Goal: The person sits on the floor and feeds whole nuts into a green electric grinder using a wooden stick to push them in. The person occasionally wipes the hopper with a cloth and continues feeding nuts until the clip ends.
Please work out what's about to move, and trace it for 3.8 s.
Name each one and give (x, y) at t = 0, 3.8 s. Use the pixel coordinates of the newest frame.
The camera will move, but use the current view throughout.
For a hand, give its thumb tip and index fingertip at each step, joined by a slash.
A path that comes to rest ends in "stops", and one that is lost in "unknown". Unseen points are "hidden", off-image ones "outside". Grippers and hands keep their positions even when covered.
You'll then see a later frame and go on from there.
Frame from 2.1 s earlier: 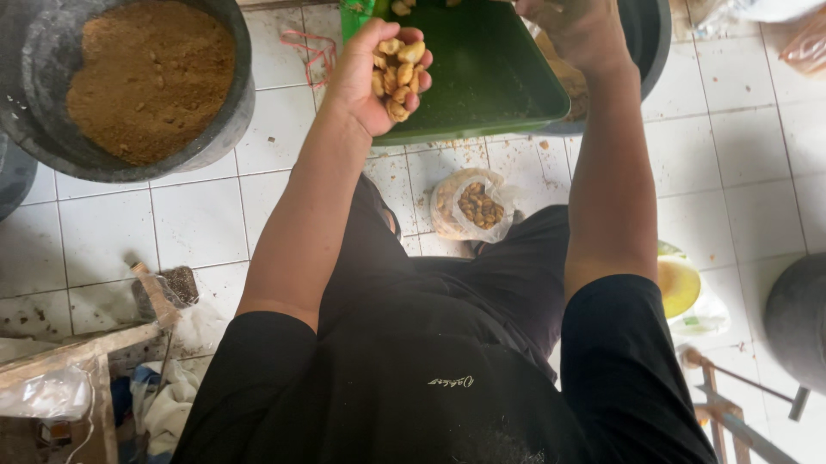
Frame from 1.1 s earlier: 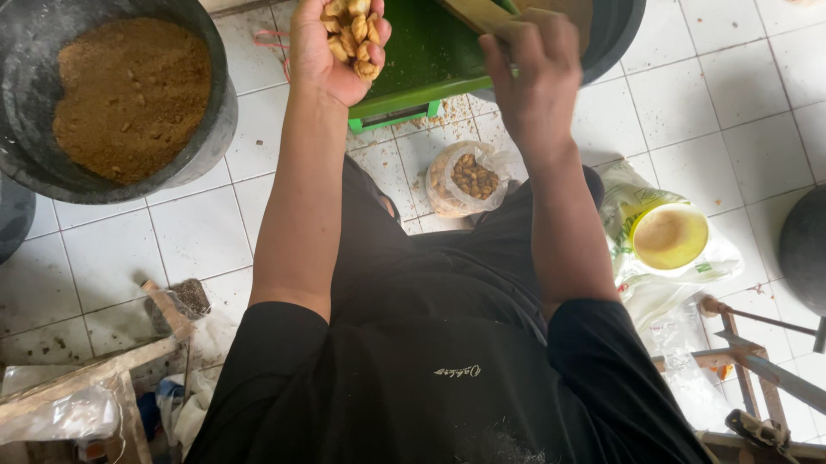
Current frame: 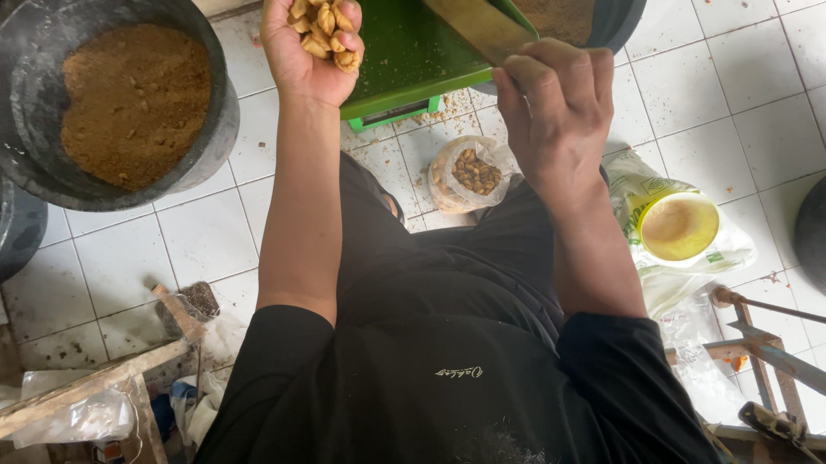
right hand: (499, 72)/(509, 65) (471, 19)/(482, 8)

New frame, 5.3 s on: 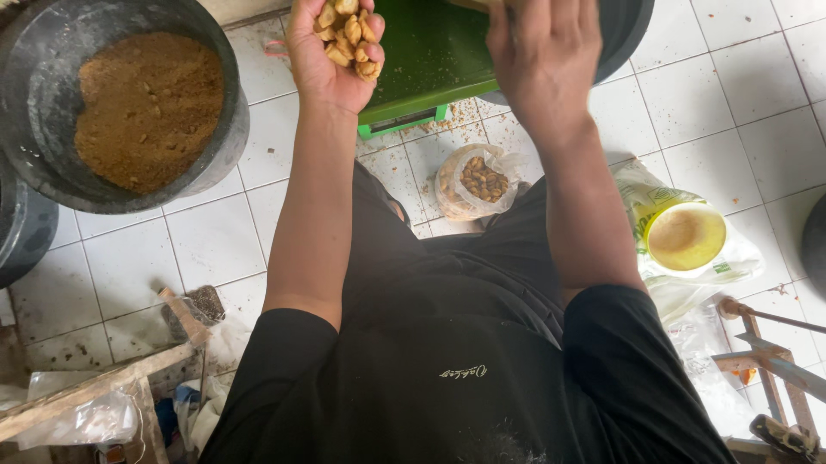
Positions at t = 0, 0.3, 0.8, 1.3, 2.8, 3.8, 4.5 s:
flat wooden stick: hidden (501, 8) (501, 23) (530, 16) hidden hidden (490, 162)

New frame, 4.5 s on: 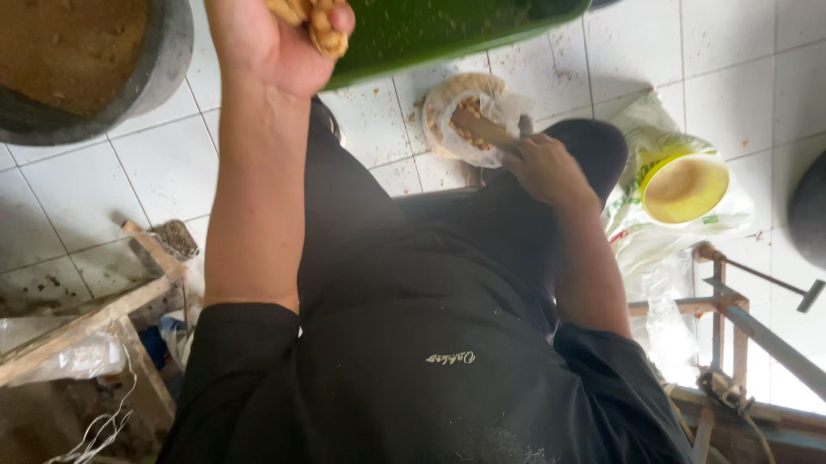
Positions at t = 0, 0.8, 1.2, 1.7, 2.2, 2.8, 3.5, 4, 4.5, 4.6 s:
flat wooden stick: (490, 131) (487, 157) stops
handful of tan nuts: hidden (303, 3) (301, 6) (308, 13) (304, 14) (309, 17) (338, 37) stops
single tan nut: hidden hidden hidden hidden hidden hidden (338, 3) outside hidden hidden
right hand: (512, 144)/(514, 129) outside outside outside outside outside (341, 14)/outside outside outside outside

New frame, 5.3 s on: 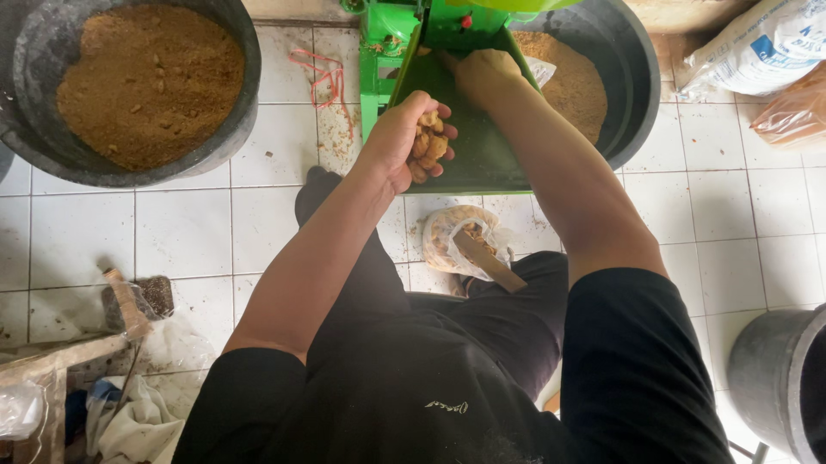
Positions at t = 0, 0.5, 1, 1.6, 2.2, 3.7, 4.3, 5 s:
handful of tan nuts: (429, 143) (428, 144) (429, 142) (427, 143) (413, 127) (438, 113) (440, 131) (449, 127)
single tan nut: hidden hidden hidden (435, 111) (453, 52) stops
left hand: (434, 101)/(447, 114) (434, 102)/(445, 116) (434, 102)/(446, 115) (424, 88)/(438, 118) (404, 75)/(420, 92) (436, 76)/(447, 90) (450, 86)/(453, 105) (456, 83)/(466, 104)
right hand: (467, 76)/(441, 51) (457, 76)/(434, 53) (474, 75)/(479, 74) (442, 107)/(450, 104) (486, 88)/(490, 85) (460, 91)/(462, 83) (459, 95)/(461, 88) (481, 76)/(479, 105)

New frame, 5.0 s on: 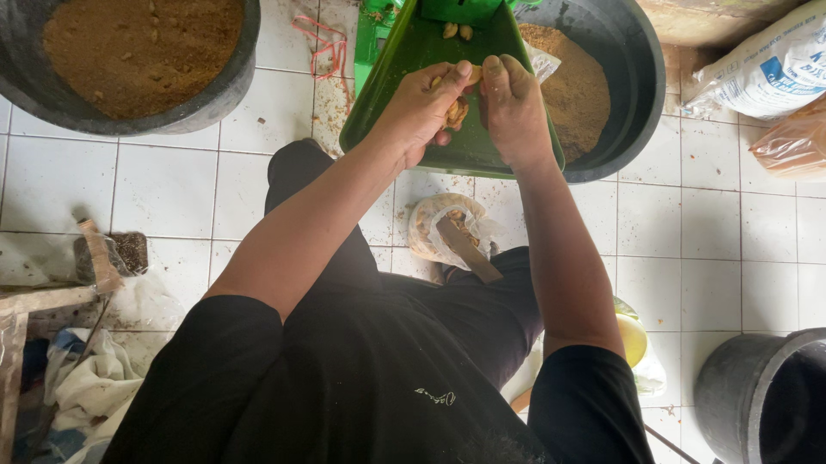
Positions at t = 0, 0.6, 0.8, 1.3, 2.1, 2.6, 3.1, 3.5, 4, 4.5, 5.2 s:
handful of tan nuts: (454, 108) (459, 111) (458, 109) (453, 116) (430, 120) (432, 120) stops
left hand: (466, 62)/(475, 87) (469, 66)/(477, 93) (468, 65)/(476, 94) (457, 71)/(467, 97) (436, 80)/(443, 106) (442, 81)/(446, 107) stops
right hand: (494, 59)/(487, 90) (488, 54)/(473, 89) (496, 48)/(484, 87) (511, 57)/(500, 98) (491, 98)/(489, 44) (477, 66)/(479, 51) (463, 80)/(464, 40) (490, 71)/(496, 65) (485, 68)/(497, 55) (483, 78)/(481, 59) (490, 77)/(486, 51)

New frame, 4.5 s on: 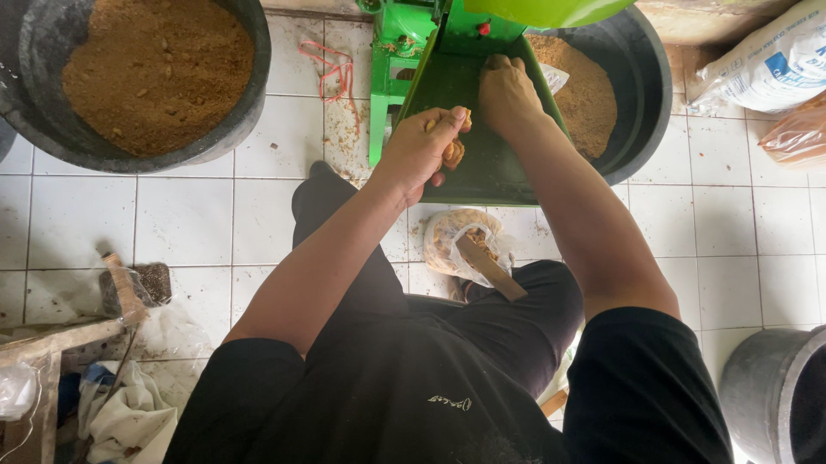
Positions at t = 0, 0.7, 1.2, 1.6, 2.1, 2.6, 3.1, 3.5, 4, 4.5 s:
left hand: (462, 108)/(465, 131) (462, 108)/(465, 132) (464, 108)/(468, 131) (463, 105)/(465, 129) (472, 121)/(474, 142) (459, 116)/(466, 122) (454, 117)/(464, 123) (450, 113)/(459, 118) (452, 115)/(458, 122) (459, 123)/(464, 127)
right hand: (490, 92)/(486, 73) (496, 90)/(490, 65) (486, 80)/(488, 64) (507, 54)/(508, 47) (482, 135)/(480, 118) (518, 137)/(515, 118) (487, 93)/(487, 53) (493, 105)/(493, 101) (476, 144)/(478, 128) (526, 139)/(528, 114)

